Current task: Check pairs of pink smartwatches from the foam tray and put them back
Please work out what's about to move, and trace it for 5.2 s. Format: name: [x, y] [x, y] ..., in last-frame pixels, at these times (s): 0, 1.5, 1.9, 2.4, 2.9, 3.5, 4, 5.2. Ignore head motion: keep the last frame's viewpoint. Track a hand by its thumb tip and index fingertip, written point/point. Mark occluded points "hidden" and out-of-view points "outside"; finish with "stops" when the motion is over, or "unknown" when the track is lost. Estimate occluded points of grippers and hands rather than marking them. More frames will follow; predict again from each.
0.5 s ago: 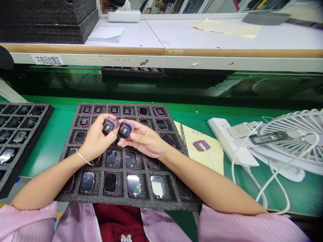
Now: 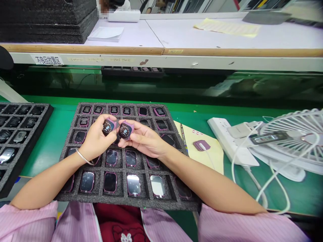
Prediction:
pink smartwatch: [108, 126] [110, 126] [112, 125] [115, 126] [117, 128] [118, 129] [117, 128] [109, 127]
pink smartwatch: [125, 130] [126, 131] [128, 124] [130, 126] stops
left hand: [116, 131]/[114, 121] [117, 131]/[116, 122] [115, 121]/[115, 119] [116, 123]/[116, 116] [118, 131]/[118, 121] [121, 132]/[118, 122] [119, 135]/[118, 121] [117, 133]/[115, 119]
right hand: [129, 136]/[119, 123] [131, 137]/[120, 124] [129, 123]/[124, 116] [129, 128]/[126, 119] [127, 132]/[126, 122] [128, 134]/[126, 122] [128, 135]/[127, 121] [126, 137]/[127, 121]

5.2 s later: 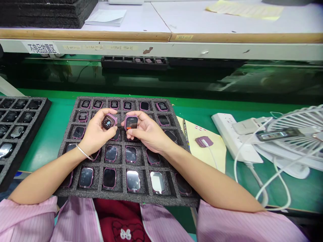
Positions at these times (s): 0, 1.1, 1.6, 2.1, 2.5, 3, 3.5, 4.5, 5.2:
pink smartwatch: [108, 122] [108, 122] [109, 122] [108, 123] [109, 123] [109, 123] [109, 123] [115, 120] [116, 122]
left hand: [116, 129]/[115, 114] [115, 127]/[115, 113] [115, 128]/[116, 114] [115, 128]/[116, 115] [116, 128]/[116, 115] [116, 128]/[116, 116] [116, 127]/[116, 116] [117, 118]/[116, 111] [118, 128]/[116, 115]
right hand: [126, 133]/[127, 116] [130, 133]/[127, 115] [131, 134]/[126, 116] [131, 134]/[126, 116] [130, 133]/[126, 116] [129, 133]/[126, 116] [129, 133]/[126, 117] [130, 129]/[129, 114] [132, 129]/[130, 113]

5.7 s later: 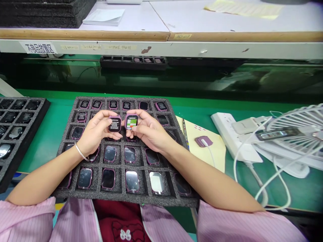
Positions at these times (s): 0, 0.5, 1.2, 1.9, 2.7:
left hand: [115, 121]/[114, 116] [117, 127]/[114, 117] [115, 120]/[115, 117] [117, 128]/[117, 119] [118, 128]/[117, 116]
right hand: [130, 130]/[128, 114] [130, 130]/[128, 114] [130, 122]/[127, 115] [129, 129]/[128, 117] [129, 129]/[127, 115]

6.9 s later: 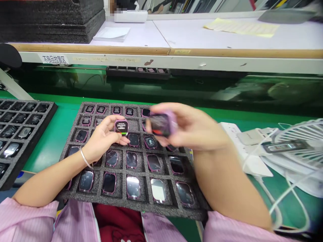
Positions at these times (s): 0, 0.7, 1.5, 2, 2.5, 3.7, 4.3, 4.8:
pink smartwatch: [121, 127] [118, 124] [123, 128] [123, 127] [121, 121] hidden hidden hidden
pink smartwatch: [161, 125] [135, 124] [138, 126] [137, 125] [138, 120] hidden hidden hidden
left hand: [125, 136]/[123, 120] [124, 132]/[120, 114] [124, 130]/[123, 117] [122, 131]/[123, 116] [121, 127]/[122, 107] unknown
right hand: [155, 133]/[143, 108] [134, 133]/[130, 116] [133, 130]/[131, 120] [133, 132]/[131, 119] [138, 121]/[134, 111] unknown

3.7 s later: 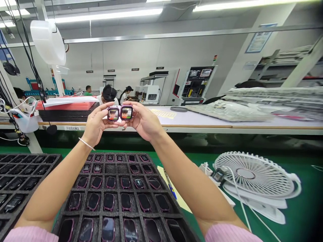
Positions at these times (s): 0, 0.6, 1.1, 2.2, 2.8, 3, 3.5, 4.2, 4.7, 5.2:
pink smartwatch: [113, 114] [114, 107] [111, 120] [111, 166] [112, 167] [111, 167] [112, 169] [110, 168] [104, 172] [110, 172]
pink smartwatch: [126, 112] [126, 106] [125, 119] [121, 166] [122, 167] [121, 167] [122, 169] [123, 167] [129, 169] [126, 171]
left hand: [109, 110]/[113, 103] [111, 108]/[114, 96] [119, 126]/[112, 109] [117, 173]/[111, 159] [117, 174]/[112, 160] [116, 174]/[112, 160] [116, 171]/[113, 162] [112, 171]/[111, 159] [103, 161]/[104, 164] [108, 165]/[111, 162]
right hand: [129, 105]/[123, 104] [129, 100]/[123, 98] [125, 122]/[121, 111] [121, 174]/[118, 160] [121, 169]/[118, 160] [121, 172]/[119, 161] [120, 170]/[118, 163] [122, 173]/[120, 160] [127, 158]/[126, 163] [122, 167]/[123, 166]

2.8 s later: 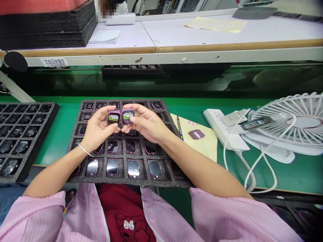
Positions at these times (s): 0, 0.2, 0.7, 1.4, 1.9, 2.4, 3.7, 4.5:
pink smartwatch: [114, 117] [114, 118] [114, 119] [112, 119] [103, 124] [111, 122] hidden hidden
pink smartwatch: [128, 116] [128, 117] [128, 119] [129, 116] [138, 119] [133, 121] hidden hidden
pink smartwatch: [144, 117] [144, 117] [144, 117] [144, 117] [144, 117] [144, 117] [144, 117] [119, 112]
pink smartwatch: [159, 117] [159, 117] [159, 117] [159, 117] [159, 117] [159, 117] [159, 117] [136, 111]
left hand: [121, 125]/[115, 109] [120, 125]/[115, 109] [120, 123]/[116, 110] [114, 122]/[112, 108] [100, 110]/[104, 115] [108, 115]/[113, 111] [134, 114]/[132, 109] [127, 107]/[121, 110]
right hand: [127, 120]/[123, 108] [127, 123]/[124, 109] [125, 121]/[123, 111] [128, 125]/[126, 108] [138, 105]/[134, 111] [129, 117]/[130, 114] [152, 107]/[152, 107] [133, 112]/[130, 108]

